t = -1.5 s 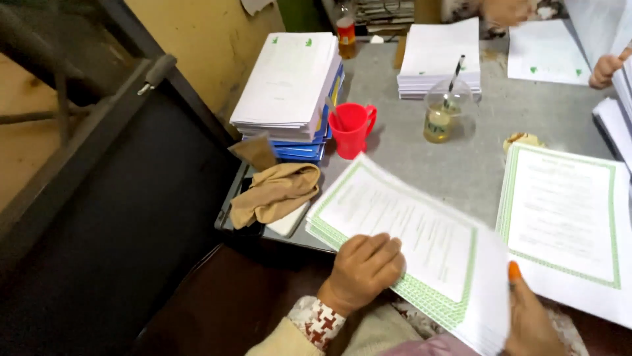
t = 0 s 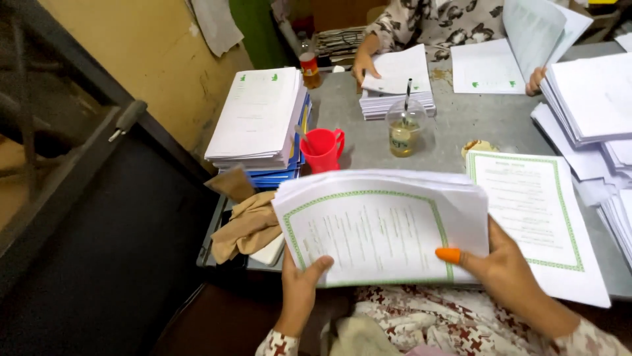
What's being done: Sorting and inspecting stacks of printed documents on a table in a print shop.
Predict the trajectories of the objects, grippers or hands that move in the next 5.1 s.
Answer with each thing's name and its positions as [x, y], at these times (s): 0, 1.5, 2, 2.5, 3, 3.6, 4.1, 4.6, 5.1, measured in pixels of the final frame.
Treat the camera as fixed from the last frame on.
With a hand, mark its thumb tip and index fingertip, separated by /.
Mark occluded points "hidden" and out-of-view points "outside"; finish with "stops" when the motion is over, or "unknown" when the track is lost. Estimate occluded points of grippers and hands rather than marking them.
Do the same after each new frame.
thick stack of green-bordered sheets: [380, 232] [402, 221] [405, 220] [385, 228] [383, 263] [408, 267] [399, 272] [394, 271] [378, 213]
left hand: [332, 256]/[304, 228] [353, 238]/[313, 206] [350, 235]/[317, 211] [344, 251]/[318, 232] [346, 282]/[342, 280] [339, 302]/[352, 290] [360, 284]/[367, 276] [372, 301]/[357, 284] [360, 254]/[333, 221]
right hand: [440, 253]/[458, 209] [432, 222]/[442, 206] [433, 220]/[446, 195] [423, 208]/[443, 175] [440, 319]/[428, 312] [415, 311]/[412, 284] [435, 281]/[443, 285] [423, 292]/[432, 277] [411, 255]/[428, 213]

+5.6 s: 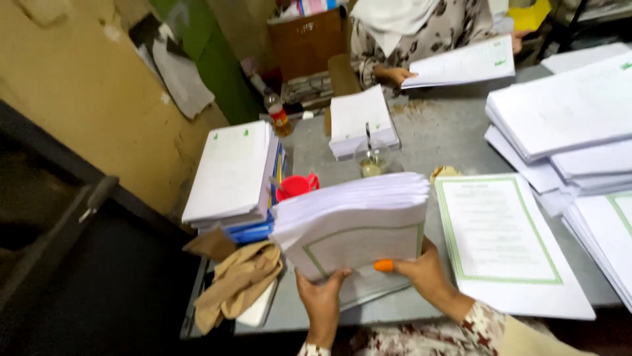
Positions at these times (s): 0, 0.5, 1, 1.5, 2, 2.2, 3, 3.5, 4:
thick stack of green-bordered sheets: [355, 237] [358, 247] [355, 249] [353, 239] [357, 250] [352, 247] [353, 238] [358, 244] [359, 246]
left hand: [349, 265]/[315, 250] [355, 267]/[330, 251] [354, 266]/[328, 241] [353, 291]/[314, 255] [344, 281]/[320, 250] [350, 292]/[325, 257] [338, 284]/[331, 268] [348, 291]/[333, 268] [348, 292]/[330, 261]
right hand: [376, 266]/[386, 237] [379, 270]/[380, 241] [382, 239]/[374, 195] [349, 239]/[346, 202] [345, 240]/[358, 216] [359, 254]/[350, 215] [373, 244]/[371, 210] [387, 248]/[377, 210] [386, 255]/[366, 204]

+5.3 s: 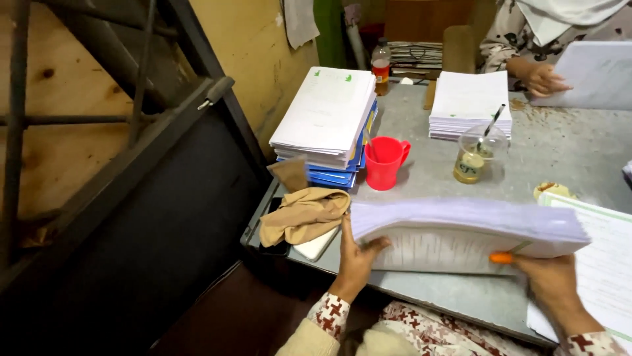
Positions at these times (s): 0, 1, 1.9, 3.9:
thick stack of green-bordered sheets: [459, 239] [462, 246] [444, 310] [599, 312]
left hand: [391, 239]/[362, 210] [393, 247]/[369, 204] [346, 256]/[362, 259] outside/[459, 316]
right hand: [496, 258]/[517, 228] [491, 266]/[505, 237] [494, 312]/[545, 314] outside

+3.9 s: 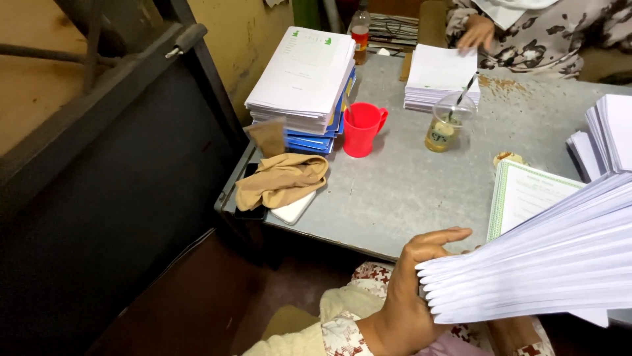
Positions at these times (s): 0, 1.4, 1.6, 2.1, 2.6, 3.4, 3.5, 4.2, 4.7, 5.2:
thick stack of green-bordered sheets: [548, 262] [472, 256] [488, 254] outside outside outside outside outside stops
thin stack of green-bordered sheets: [538, 203] [538, 203] [538, 203] [538, 203] [538, 203] [538, 203] [538, 203] [549, 244] [528, 247] [482, 239]
left hand: [476, 294]/[448, 259] [445, 198]/[425, 192] [473, 202]/[452, 191] [618, 268]/[594, 242] outside outside outside [514, 258]/[507, 240] [490, 263]/[478, 241] [442, 267]/[436, 241]
right hand: [485, 343]/[477, 322] [534, 339]/[523, 294] [529, 345]/[525, 299] outside outside outside outside [600, 326]/[613, 322] [558, 319]/[568, 307] [527, 299]/[529, 301]

